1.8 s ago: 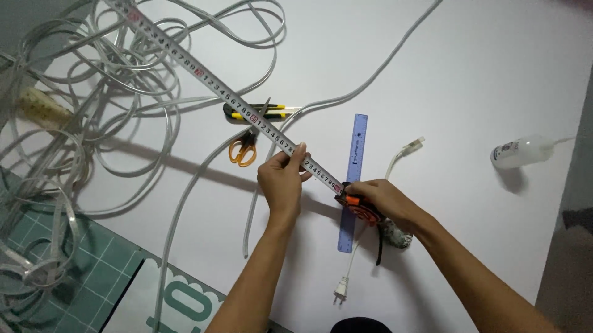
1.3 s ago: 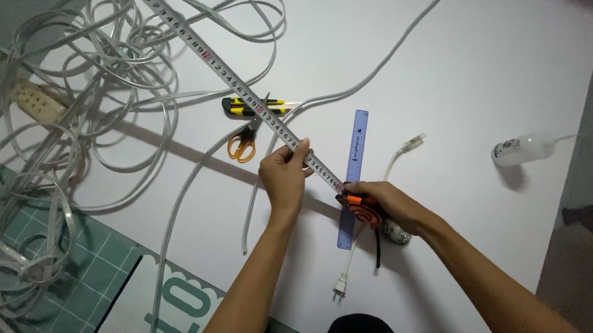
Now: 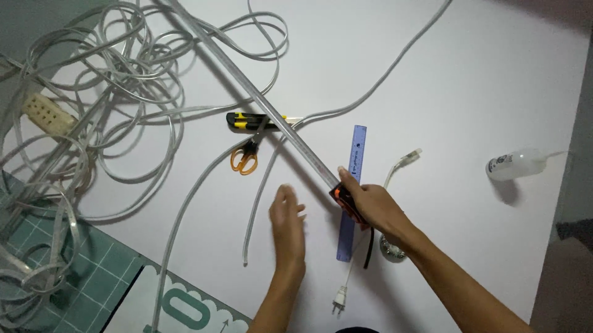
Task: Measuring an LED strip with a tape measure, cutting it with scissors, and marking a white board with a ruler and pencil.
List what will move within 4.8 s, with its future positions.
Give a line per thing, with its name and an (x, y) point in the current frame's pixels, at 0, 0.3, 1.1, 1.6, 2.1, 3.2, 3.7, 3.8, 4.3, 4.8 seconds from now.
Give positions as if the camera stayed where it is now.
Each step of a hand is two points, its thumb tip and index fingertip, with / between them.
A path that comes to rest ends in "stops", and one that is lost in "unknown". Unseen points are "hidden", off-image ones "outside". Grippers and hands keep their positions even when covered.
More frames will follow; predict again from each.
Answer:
orange and black tape measure: (348, 202) (350, 196) (349, 192) (309, 181) (168, 157) (151, 146) stops
blue plastic ruler: (353, 176) (353, 176) (353, 176) (353, 176) (353, 176) (353, 176) (353, 176) (353, 176) (353, 176) (346, 193)
left hand: (285, 183)/(286, 190) (248, 203)/(256, 190) (355, 189)/(351, 176) (328, 192)/(294, 165) (157, 160)/(141, 149) (359, 202)/(336, 173) (350, 199)/(333, 177) (346, 200)/(335, 183) (342, 219)/(333, 209) (336, 252)/(324, 239)
right hand: (334, 170)/(341, 211) (363, 158)/(356, 212) (359, 162)/(339, 207) (341, 148)/(321, 170) (397, 191)/(395, 190) (415, 210)/(414, 232) (415, 205)/(415, 229) (415, 207)/(414, 230) (426, 226)/(419, 240) (438, 233)/(421, 244)

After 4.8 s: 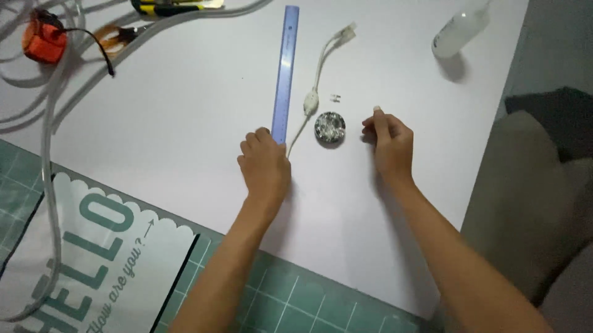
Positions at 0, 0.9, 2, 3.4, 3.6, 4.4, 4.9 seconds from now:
blue plastic ruler: (284, 83) (286, 73) (270, 114) (257, 143) (389, 169) (424, 218) (405, 265)
left hand: (278, 149)/(266, 138) (284, 141)/(278, 125) (263, 171)/(258, 156) (246, 224)/(246, 202) (350, 244)/(352, 223) (351, 214)/(364, 212) (401, 257)/(399, 242)
right hand: (377, 109)/(363, 126) (376, 126)/(362, 141) (352, 139)/(349, 150) (454, 215)/(449, 207) (418, 264)/(449, 221) (446, 253)/(455, 224) (449, 250)/(453, 223)

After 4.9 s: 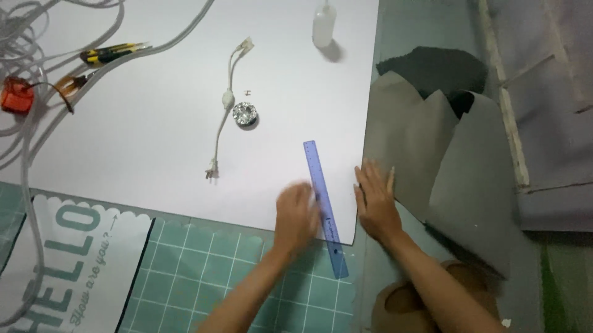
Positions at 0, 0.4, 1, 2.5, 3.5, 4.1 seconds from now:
blue plastic ruler: (325, 208) (329, 202) (332, 207) (346, 181) (344, 180) (353, 178)
left hand: (319, 201)/(316, 191) (335, 230)/(328, 194) (339, 244)/(330, 200) (340, 221)/(342, 190) (329, 214)/(328, 194) (351, 225)/(350, 195)
right hand: (355, 187)/(354, 166) (348, 187)/(347, 166) (350, 190)/(348, 168) (358, 193)/(358, 185) (356, 205)/(357, 201) (355, 204)/(354, 202)

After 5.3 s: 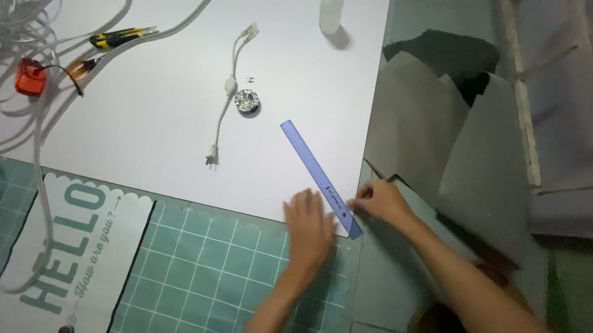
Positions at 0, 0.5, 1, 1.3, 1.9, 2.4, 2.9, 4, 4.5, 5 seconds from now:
blue plastic ruler: (321, 179) (318, 177) (318, 174) (306, 157) (275, 178) (280, 195) (283, 202) (283, 206) (282, 209) (281, 212)
left hand: (335, 214)/(321, 193) (275, 196)/(265, 184) (264, 188)/(257, 177) (270, 189)/(268, 180) (274, 184)/(281, 186) (286, 198)/(286, 206) (287, 209)/(287, 193) (280, 210)/(281, 197) (267, 208)/(268, 196) (266, 211)/(268, 201)
right hand: (350, 202)/(357, 199) (341, 218)/(348, 214) (341, 215)/(351, 217) (345, 192)/(347, 184) (323, 195)/(317, 187) (328, 206)/(325, 199) (331, 210)/(327, 200) (349, 218)/(349, 211) (349, 220)/(347, 213) (347, 223)/(348, 217)

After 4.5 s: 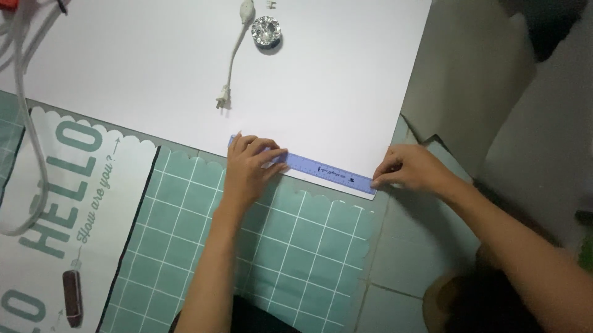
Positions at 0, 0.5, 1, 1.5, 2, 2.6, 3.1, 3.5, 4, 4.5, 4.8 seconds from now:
orange pencil: hidden hidden hidden hidden hidden hidden (300, 57) (300, 57) (272, 49) (141, 146) (173, 156)
left hand: (284, 164)/(286, 150) (283, 167)/(286, 155) (285, 169)/(287, 156) (284, 169)/(287, 158) (283, 165)/(281, 154) (227, 152)/(223, 151) (223, 148)/(221, 146) (225, 133)/(222, 128) (184, 128)/(173, 113) (174, 126)/(185, 119) (197, 147)/(217, 148)
right hand: (375, 182)/(373, 174) (372, 185)/(374, 178) (374, 187)/(375, 180) (377, 187)/(377, 181) (372, 186)/(374, 178) (359, 187)/(363, 176) (370, 146)/(379, 131) (330, 72)/(335, 59) (289, 75)/(280, 63) (243, 162)/(239, 150) (257, 170)/(243, 155)

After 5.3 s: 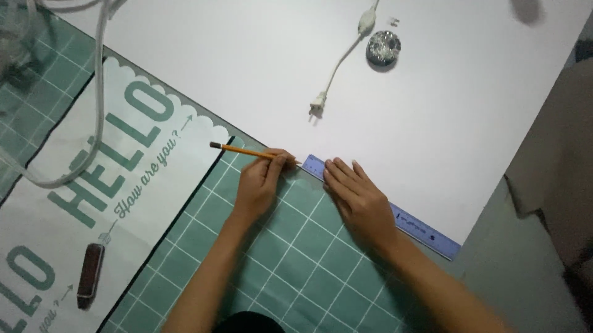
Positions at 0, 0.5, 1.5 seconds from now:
left hand: (282, 153)/(295, 161) (289, 160)/(293, 162) (296, 165)/(300, 164)
right hand: (325, 190)/(318, 171) (321, 182)/(314, 165) (313, 183)/(319, 170)

